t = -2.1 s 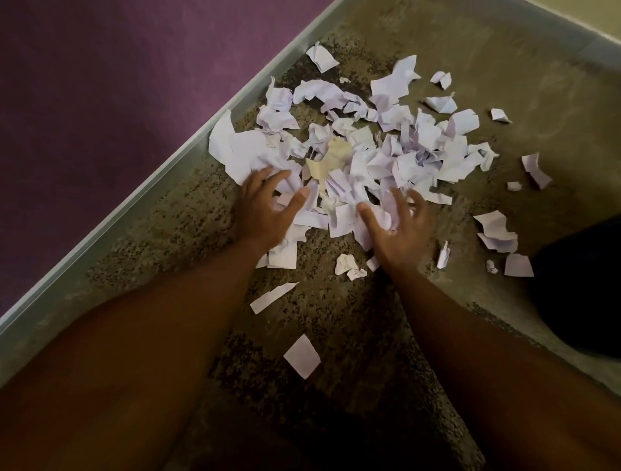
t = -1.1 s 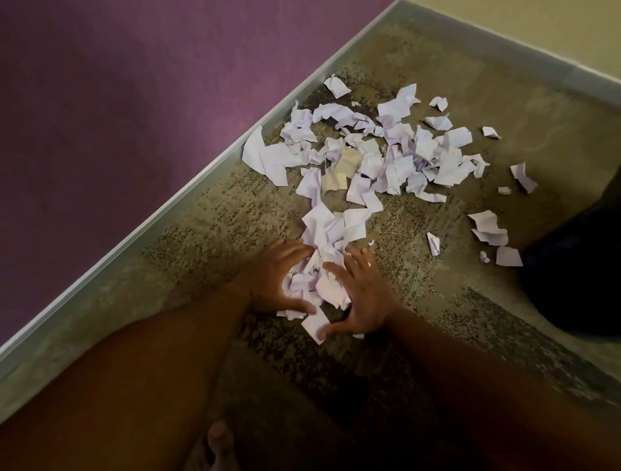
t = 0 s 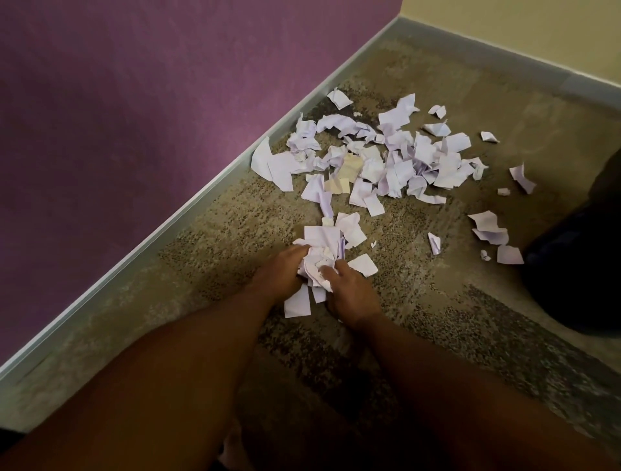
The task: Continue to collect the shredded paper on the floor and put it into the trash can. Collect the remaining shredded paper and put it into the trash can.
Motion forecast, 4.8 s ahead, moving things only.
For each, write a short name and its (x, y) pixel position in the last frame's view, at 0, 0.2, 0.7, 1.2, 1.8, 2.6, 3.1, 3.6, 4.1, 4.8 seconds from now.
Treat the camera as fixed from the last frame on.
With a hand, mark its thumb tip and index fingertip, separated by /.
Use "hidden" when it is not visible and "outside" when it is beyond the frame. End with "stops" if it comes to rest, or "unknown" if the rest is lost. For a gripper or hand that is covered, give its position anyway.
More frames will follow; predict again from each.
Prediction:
bunch of torn white paper: (322, 257) (321, 248) (343, 210) (391, 162) (522, 63) outside outside outside outside hidden
left hand: (304, 276)/(311, 255) (313, 264)/(308, 246) (338, 229)/(333, 214) (396, 167)/(371, 149) (546, 79)/(516, 66) outside outside outside (483, 87)/(491, 75) (328, 236)/(338, 227)
right hand: (328, 290)/(323, 273) (331, 278)/(328, 262) (363, 221)/(371, 223) (443, 163)/(453, 162) outside outside outside outside (497, 96)/(500, 93) (365, 243)/(372, 225)

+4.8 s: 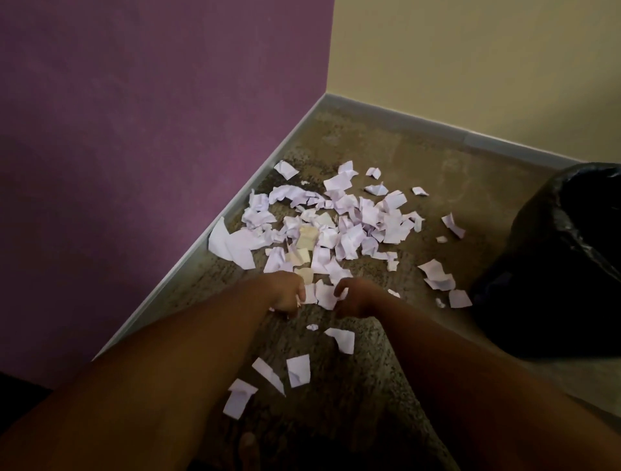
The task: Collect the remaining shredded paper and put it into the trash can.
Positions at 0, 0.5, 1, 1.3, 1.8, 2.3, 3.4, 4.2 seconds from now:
bunch of torn white paper: (323, 267) (323, 267) (323, 267) (323, 267) (321, 282) (337, 264) (354, 258) (351, 263)
left hand: (297, 314)/(305, 301) (245, 411)/(267, 351) (250, 384)/(272, 360) (273, 382)/(269, 370) (309, 295)/(299, 287) (309, 273)/(277, 256) (338, 263)/(321, 246) (332, 266)/(311, 252)
right hand: (333, 315)/(336, 294) (323, 347)/(312, 316) (295, 379)/(286, 348) (296, 373)/(296, 358) (324, 286)/(330, 289) (414, 267)/(430, 270) (424, 263)/(447, 267) (379, 260)/(384, 263)

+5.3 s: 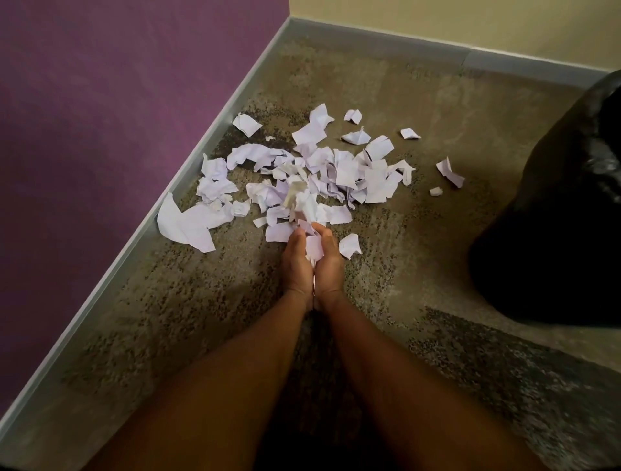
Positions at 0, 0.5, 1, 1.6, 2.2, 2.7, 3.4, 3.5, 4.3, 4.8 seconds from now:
bunch of torn white paper: (311, 228) (335, 183) (438, 73) outside outside outside outside outside hidden hidden
left hand: (301, 229)/(310, 228) (332, 172)/(336, 174) (437, 54)/(442, 76) outside outside outside (410, 69)/(424, 65) (388, 81)/(401, 76) (340, 121)/(310, 111) (370, 115)/(362, 101)
right hand: (317, 230)/(304, 223) (345, 177)/(330, 171) (454, 51)/(423, 54) outside outside outside (484, 47)/(498, 42) (458, 82)/(469, 81) (421, 158)/(461, 167) (385, 125)/(410, 122)

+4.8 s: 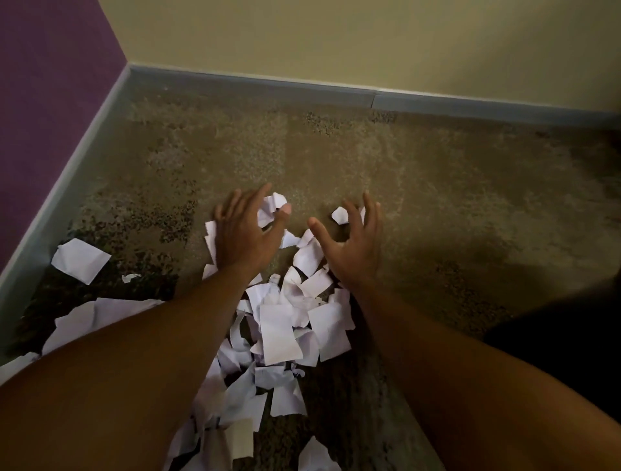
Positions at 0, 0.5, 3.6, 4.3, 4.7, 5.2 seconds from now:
bunch of torn white paper: (296, 296) (290, 295) hidden outside stops
left hand: (286, 208)/(268, 185) (302, 231)/(309, 221) unknown
right hand: (312, 221)/(341, 203) (299, 249)/(299, 236) unknown

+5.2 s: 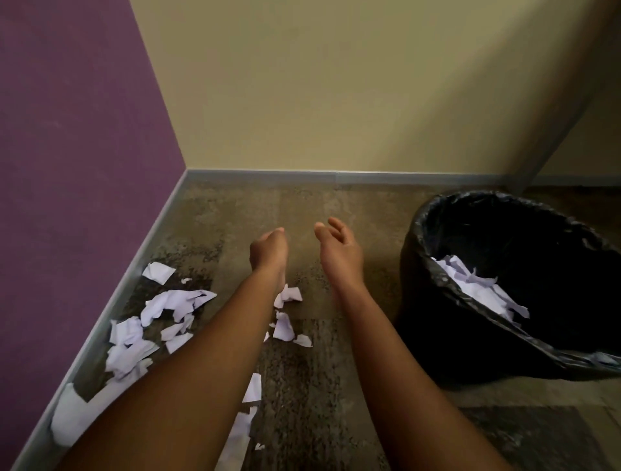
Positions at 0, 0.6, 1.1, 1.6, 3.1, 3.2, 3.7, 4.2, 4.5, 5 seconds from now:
bunch of torn white paper: (238, 418) (238, 418) (201, 398) (201, 401) (208, 414) (208, 411) (225, 372) (254, 296) (278, 262) (328, 209)
left hand: (281, 234)/(286, 231) (213, 318)/(193, 309) (207, 335)/(144, 320) (193, 342)/(134, 328) (186, 404)/(171, 386) (187, 405)/(171, 386) (201, 385)/(199, 372) (237, 306)/(237, 296) (262, 266)/(261, 256) (313, 212)/(321, 198)
right hand: (319, 223)/(327, 215) (262, 352)/(307, 313) (254, 330)/(285, 285) (254, 331)/(257, 323) outside/(207, 409) (207, 467)/(210, 416) (240, 389)/(241, 362) (272, 303)/(273, 296) (296, 271)/(294, 266) (345, 224)/(343, 219)

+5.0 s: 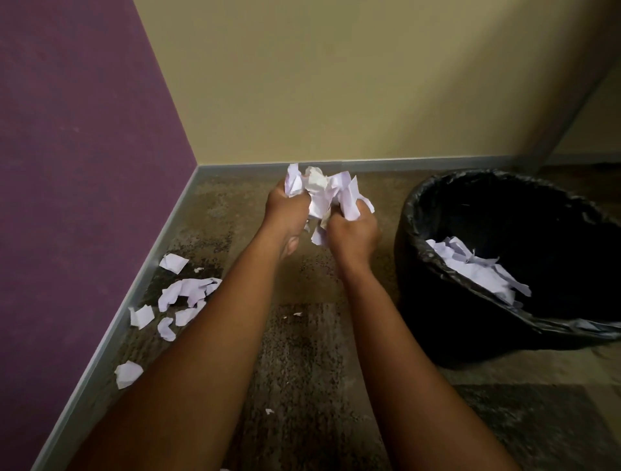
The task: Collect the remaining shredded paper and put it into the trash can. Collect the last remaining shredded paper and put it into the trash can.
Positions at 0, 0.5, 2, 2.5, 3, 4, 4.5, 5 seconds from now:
bunch of torn white paper: (325, 195) (400, 158) (489, 266) stops
white paper scrap: hidden (220, 307) (220, 307) (220, 307) (220, 307) (230, 307) (228, 319) (223, 323)
left hand: (307, 197)/(314, 184) (387, 170)/(394, 150) (387, 167)/(389, 146) (289, 233)/(291, 225) (266, 309)/(260, 299) (239, 320)/(222, 306) (236, 322)/(218, 319) (233, 329)/(214, 325)
right hand: (338, 207)/(337, 204) (413, 177)/(418, 166) (395, 173)/(404, 153) (312, 244)/(313, 236) (295, 309)/(290, 309) (278, 319)/(287, 310) (292, 316)/(295, 312) (299, 324)/(297, 324)

